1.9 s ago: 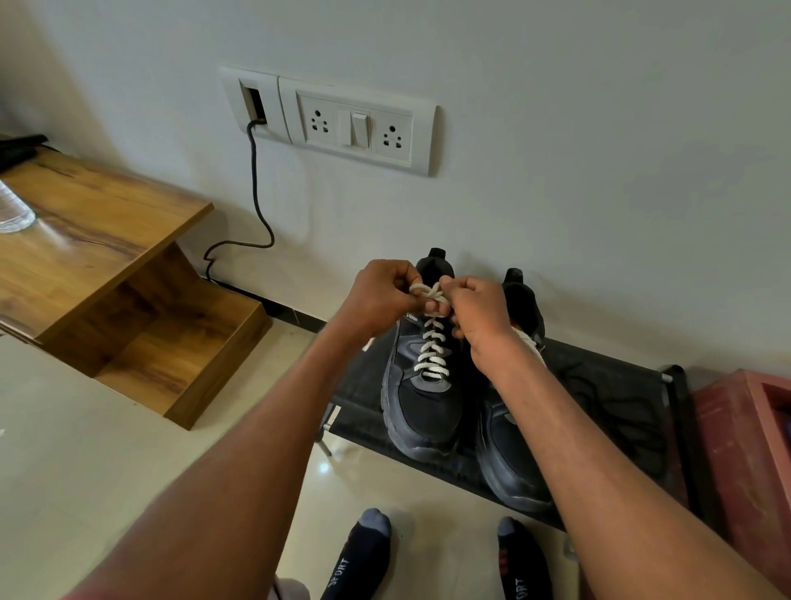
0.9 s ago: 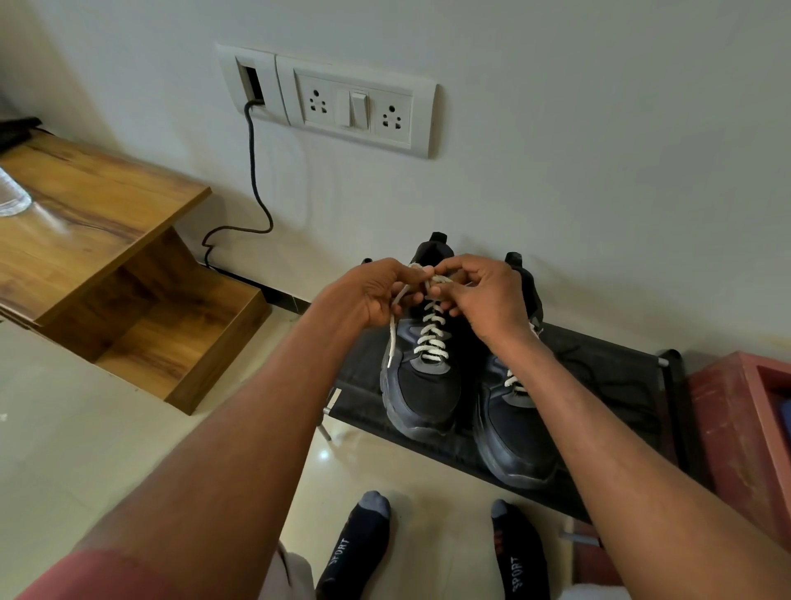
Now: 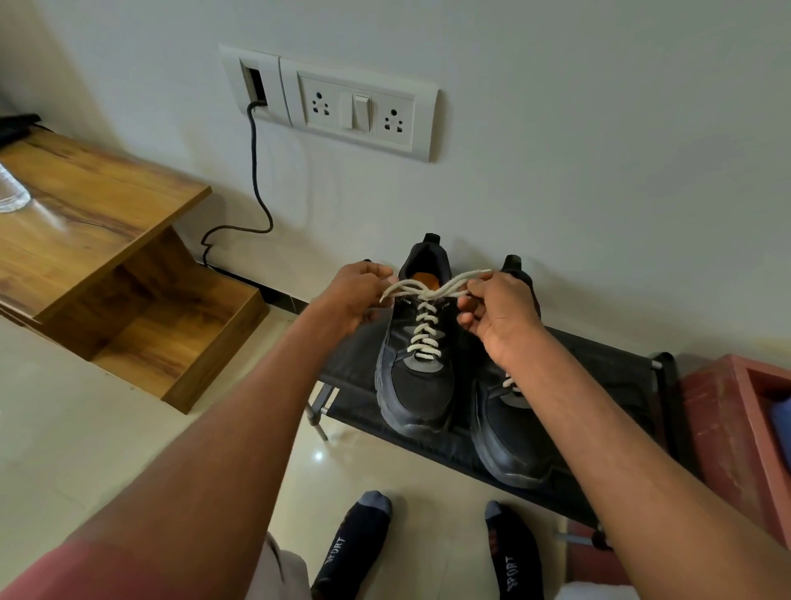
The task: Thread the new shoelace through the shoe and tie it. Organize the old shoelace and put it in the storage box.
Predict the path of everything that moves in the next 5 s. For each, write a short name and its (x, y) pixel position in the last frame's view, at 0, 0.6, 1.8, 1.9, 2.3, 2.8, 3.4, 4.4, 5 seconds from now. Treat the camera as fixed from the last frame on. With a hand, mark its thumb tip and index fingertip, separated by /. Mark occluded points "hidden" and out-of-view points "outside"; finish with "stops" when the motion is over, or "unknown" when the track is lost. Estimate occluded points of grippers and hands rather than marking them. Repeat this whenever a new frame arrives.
black sneaker: (417, 345) (417, 345) (417, 345) (417, 345) (417, 345) (422, 343) (460, 359) (466, 357) (467, 361)
black sneaker: (510, 390) (510, 390) (510, 390) (510, 390) (518, 385) (520, 350) (421, 323) (402, 332) (399, 332)
white shoelace: (426, 306) (425, 305) (456, 318) stops
left hand: (392, 285)/(396, 283) (374, 294)/(377, 292) (430, 300)/(416, 283) (422, 262)/(444, 239) (453, 297)/(504, 302) (440, 269)/(464, 267) (395, 352)/(366, 332) (410, 371)/(390, 378) (407, 378)/(386, 375)
right hand: (472, 290)/(468, 279) (484, 295)/(497, 289) (497, 346)/(538, 314) (487, 358)/(529, 311) (495, 363)/(535, 305) (520, 326)/(537, 285) (430, 401)/(481, 376) (498, 376)/(492, 362) (485, 375)/(485, 369)

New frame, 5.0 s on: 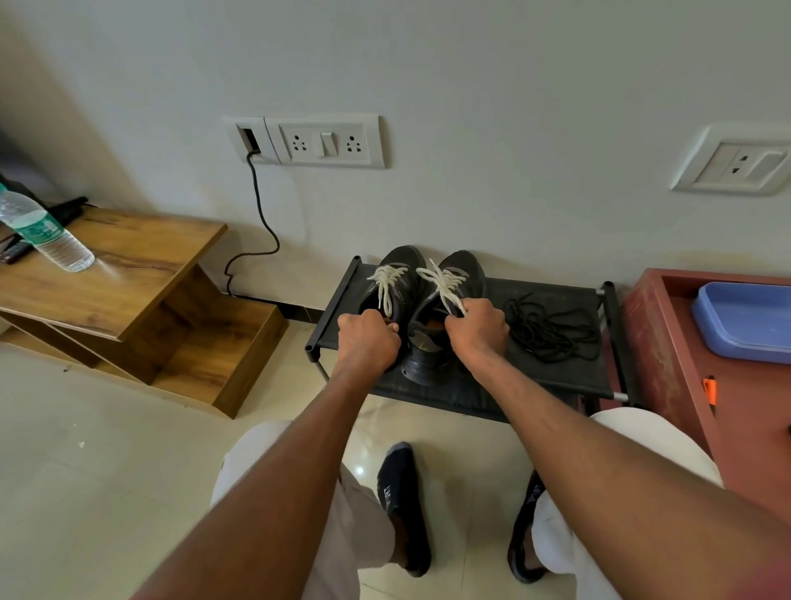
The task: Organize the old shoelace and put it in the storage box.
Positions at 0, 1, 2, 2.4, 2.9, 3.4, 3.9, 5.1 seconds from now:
black sneaker: (441, 312) (459, 289) stops
black shoelace: (551, 327) (575, 325) (579, 287) (583, 221) (550, 253) (585, 238) (535, 237) (559, 244)
left hand: (393, 326)/(379, 329) (551, 339)/(554, 325) (566, 247)/(565, 270) (565, 208)/(571, 231) (536, 197)/(557, 210) (577, 234)/(599, 254) (524, 202)/(549, 200) (564, 222)/(576, 258)
right hand: (453, 316)/(454, 313) (612, 281)/(602, 292) (604, 267)/(587, 254) (594, 226)/(579, 239) (550, 264)/(547, 283) (604, 212)/(593, 226) (545, 274)/(542, 297) (589, 222)/(581, 240)

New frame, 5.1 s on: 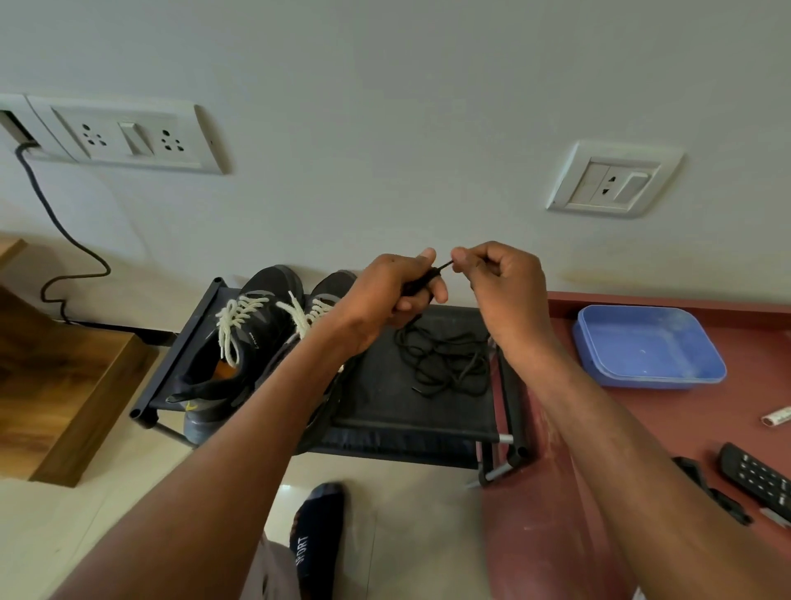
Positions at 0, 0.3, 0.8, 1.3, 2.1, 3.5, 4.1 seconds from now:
black shoelace: (424, 280) (385, 260) (427, 277) (412, 281) (422, 288) (617, 298) (611, 354)
left hand: (429, 252)/(443, 296) (376, 225)/(411, 220) (424, 244)/(448, 278) (417, 251)/(430, 296) (426, 247)/(422, 288) (584, 296)/(602, 313) (566, 323)/(568, 313)
right hand: (457, 252)/(449, 273) (421, 298)/(411, 329) (456, 265)/(446, 289) (465, 247)/(451, 265) (442, 267)/(441, 267) (635, 286)/(634, 277) (639, 339)/(638, 334)

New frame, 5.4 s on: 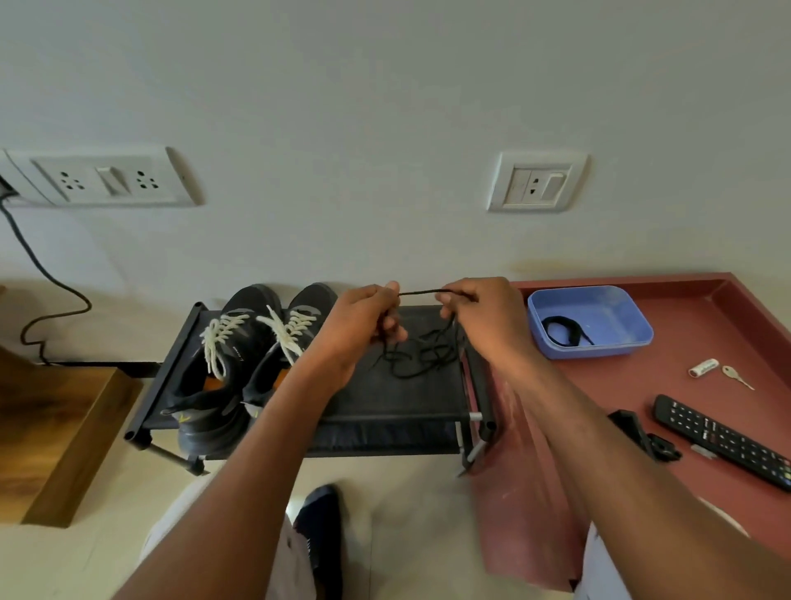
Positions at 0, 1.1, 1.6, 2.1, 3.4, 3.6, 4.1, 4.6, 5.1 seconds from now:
black shoelace: (423, 324) (419, 312) (431, 323) (403, 324) (404, 283) (384, 275) (405, 275) (395, 280) (361, 283)
left hand: (400, 286)/(401, 312) (399, 264)/(396, 293) (430, 277)/(406, 306) (380, 244)/(393, 280) (404, 262)/(415, 287) (372, 241)/(399, 251) (406, 259)/(417, 288) (397, 254)/(408, 296) (366, 242)/(388, 272)
right hand: (448, 294)/(441, 305) (418, 300)/(416, 280) (437, 281)/(422, 294) (388, 316)/(391, 339) (421, 270)/(418, 294) (398, 311)/(400, 338) (427, 261)/(429, 289) (419, 252)/(414, 281) (383, 289)/(382, 317)

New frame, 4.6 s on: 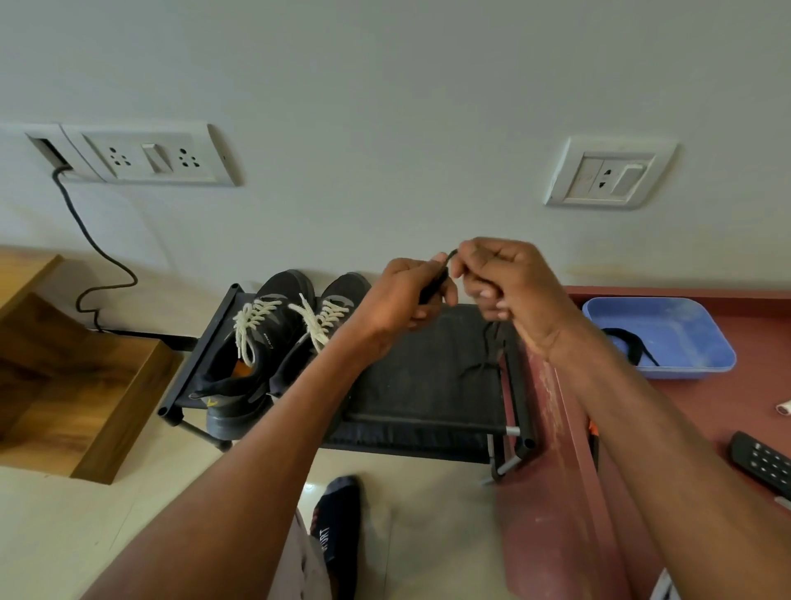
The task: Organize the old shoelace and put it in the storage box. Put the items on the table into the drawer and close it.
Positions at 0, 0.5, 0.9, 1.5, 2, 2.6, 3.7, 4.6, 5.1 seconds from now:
black shoelace: (436, 280) (400, 280) (405, 251) (435, 274) (458, 261) (631, 313) (623, 339) (632, 344) (632, 344)
left hand: (439, 250)/(448, 298) (406, 234)/(427, 269) (396, 213)/(438, 228) (436, 234)/(433, 268) (452, 224)/(458, 256) (629, 299)/(623, 319) (593, 357)/(587, 323) outside outside
right hand: (465, 249)/(457, 281) (421, 289)/(418, 319) (433, 302)/(425, 329) (451, 265)/(444, 270) (478, 262)/(468, 262) (662, 310)/(673, 316) (679, 310)/(657, 316) outside outside

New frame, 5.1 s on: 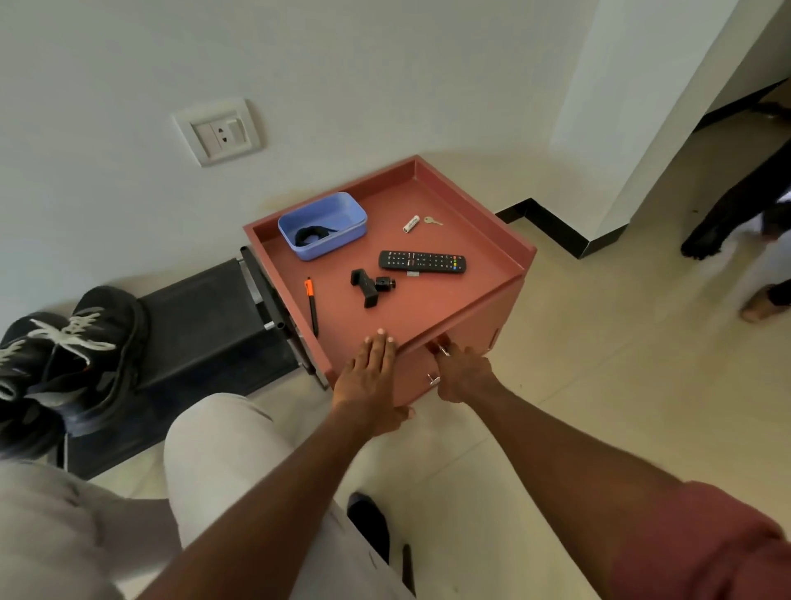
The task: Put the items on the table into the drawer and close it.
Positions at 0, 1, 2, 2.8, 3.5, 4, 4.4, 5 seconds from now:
red-brown drawer: (439, 359) (463, 379) stops
black phone holder clamp: (371, 286) (371, 286) (392, 344) (406, 391) stops
orange and black pen: (313, 306) (313, 306) (313, 306) (313, 306) (316, 302) (420, 336) (446, 363) (436, 381)
left hand: (415, 408)/(388, 335) (457, 431)/(447, 380) (350, 339)/(332, 308) (350, 337)/(326, 298) (325, 322)/(299, 293) (354, 324)/(330, 293) (386, 355)/(365, 319) (387, 347)/(365, 314)
right hand: (444, 386)/(438, 353) (481, 389)/(473, 378) (385, 353)/(393, 345) (406, 365)/(410, 366) (335, 298)/(317, 296) (444, 335)/(433, 332) (467, 376)/(469, 364) (458, 327)/(465, 331)

